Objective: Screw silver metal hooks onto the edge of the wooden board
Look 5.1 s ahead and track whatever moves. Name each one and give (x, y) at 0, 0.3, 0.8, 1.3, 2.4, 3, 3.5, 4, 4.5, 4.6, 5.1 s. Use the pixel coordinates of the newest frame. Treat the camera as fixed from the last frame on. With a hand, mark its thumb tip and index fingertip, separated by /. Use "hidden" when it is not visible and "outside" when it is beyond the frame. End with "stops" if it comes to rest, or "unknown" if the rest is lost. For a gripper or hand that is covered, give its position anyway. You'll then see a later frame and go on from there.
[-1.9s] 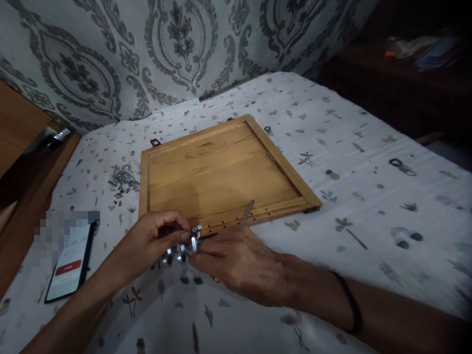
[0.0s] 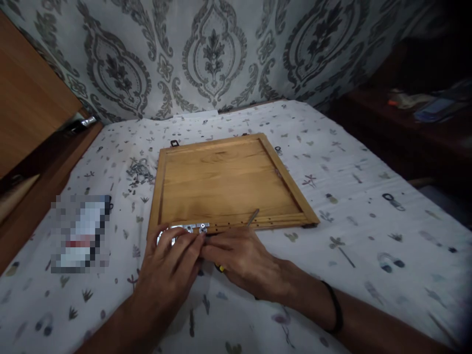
yellow and black screwdriver: (221, 267) (223, 268) (222, 267) (255, 223) (213, 201) (206, 199) (192, 202) (189, 209) (192, 210) (189, 209) (187, 207)
right hand: (206, 250)/(200, 258) (211, 247)/(207, 263) (211, 246)/(208, 262) (213, 261)/(210, 261) (201, 166)/(213, 194) (196, 162)/(204, 194) (193, 169)/(179, 193) (172, 187)/(189, 191) (176, 191)/(199, 190) (175, 191)/(185, 185) (173, 187)/(174, 193)

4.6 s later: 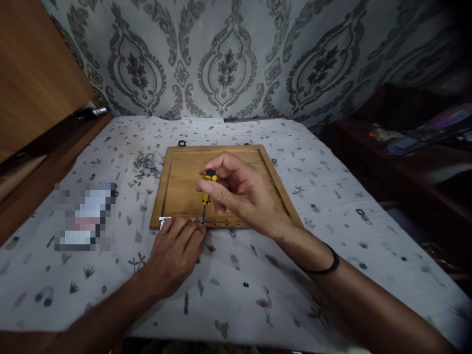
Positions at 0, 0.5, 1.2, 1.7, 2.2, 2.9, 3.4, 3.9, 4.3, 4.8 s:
right hand: (199, 179)/(204, 176) (196, 177)/(194, 182) (199, 174)/(193, 176) (189, 186)/(208, 186) (189, 191)/(211, 190) (197, 185)/(210, 187) (199, 188)/(215, 185) (199, 188)/(213, 184) (201, 182)/(202, 188) (200, 190)/(195, 188)

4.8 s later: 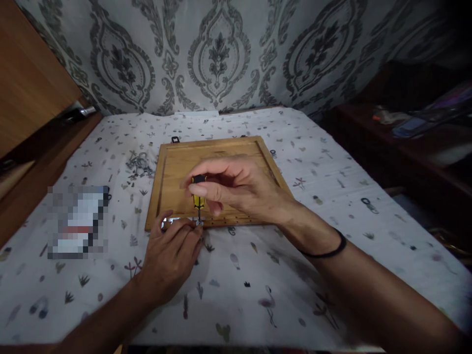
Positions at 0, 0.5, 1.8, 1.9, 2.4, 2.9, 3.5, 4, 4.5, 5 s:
right hand: (186, 191)/(182, 189) (180, 181)/(184, 188) (178, 197)/(207, 190) (178, 197)/(204, 188) (181, 199)/(205, 189) (178, 197)/(206, 186) (183, 196)/(200, 184) (184, 201)/(206, 188) (179, 199)/(204, 191) (184, 203)/(198, 197)

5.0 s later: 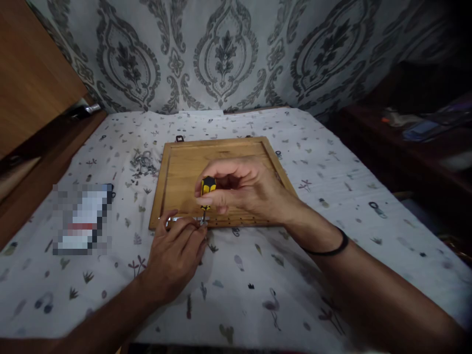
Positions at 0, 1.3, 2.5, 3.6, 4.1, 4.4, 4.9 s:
yellow and black screwdriver: (206, 197) (206, 195) (224, 175) (228, 229) (235, 227) (240, 235) (241, 267)
left hand: (206, 234)/(209, 229) (205, 234)/(210, 230) (197, 234)/(203, 234) (195, 239)/(203, 245) (203, 243)/(216, 241) (204, 250)/(216, 247) (203, 249)/(216, 258)
right hand: (192, 204)/(206, 198) (187, 203)/(209, 203) (204, 166)/(229, 179) (203, 244)/(204, 244) (214, 243)/(220, 244) (218, 255)/(220, 253) (237, 263)/(219, 267)

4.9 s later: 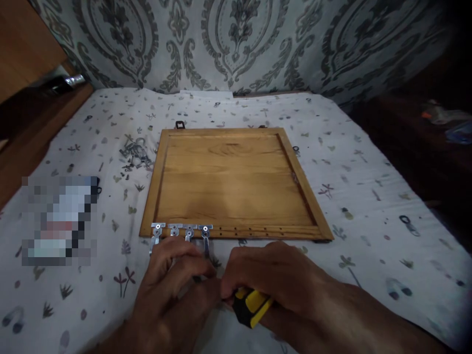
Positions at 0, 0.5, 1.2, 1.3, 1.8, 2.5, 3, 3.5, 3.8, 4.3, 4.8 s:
yellow and black screwdriver: (253, 306) (253, 248) (222, 226) (222, 225) (219, 219) (221, 219) (219, 221) (221, 221) (220, 222) (219, 225) (213, 219)
silver metal hook: (206, 239) (206, 239) (206, 241) (205, 240) (205, 237) (204, 237) (203, 238) (205, 242) (205, 243) (205, 244) (193, 237)
left hand: (203, 277)/(220, 290) (191, 268)/(207, 262) (186, 270)/(206, 259) (186, 270)/(206, 259) (192, 274)/(213, 258) (196, 275)/(211, 257) (195, 276)/(210, 259) (205, 295)/(218, 281) (204, 296)/(217, 284) (202, 297)/(217, 283) (200, 266)/(206, 251)
right hand: (247, 297)/(224, 304) (228, 254)/(223, 254) (208, 234)/(216, 242) (208, 233)/(216, 241) (204, 229)/(216, 236) (205, 231)/(219, 237) (204, 230)/(216, 238) (204, 229)/(217, 236) (202, 230)/(216, 238) (202, 232)/(207, 238) (183, 233)/(213, 239)

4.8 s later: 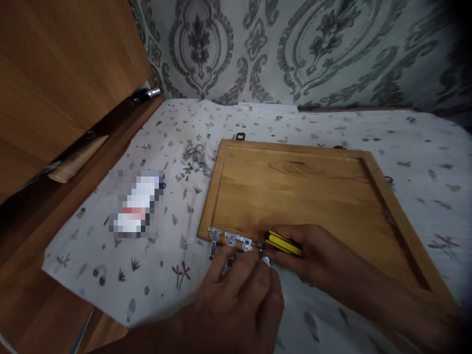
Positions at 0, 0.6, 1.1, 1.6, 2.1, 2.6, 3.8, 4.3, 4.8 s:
yellow and black screwdriver: (285, 244) (284, 244) (286, 244) (327, 232) hidden (396, 301) (374, 256) (389, 279) (381, 268)
silver metal hook: (263, 257) (265, 256) (272, 261) stops
right hand: (251, 249)/(277, 264) (258, 250)/(281, 262) (265, 251)/(276, 260) (302, 226)/(318, 249) unknown

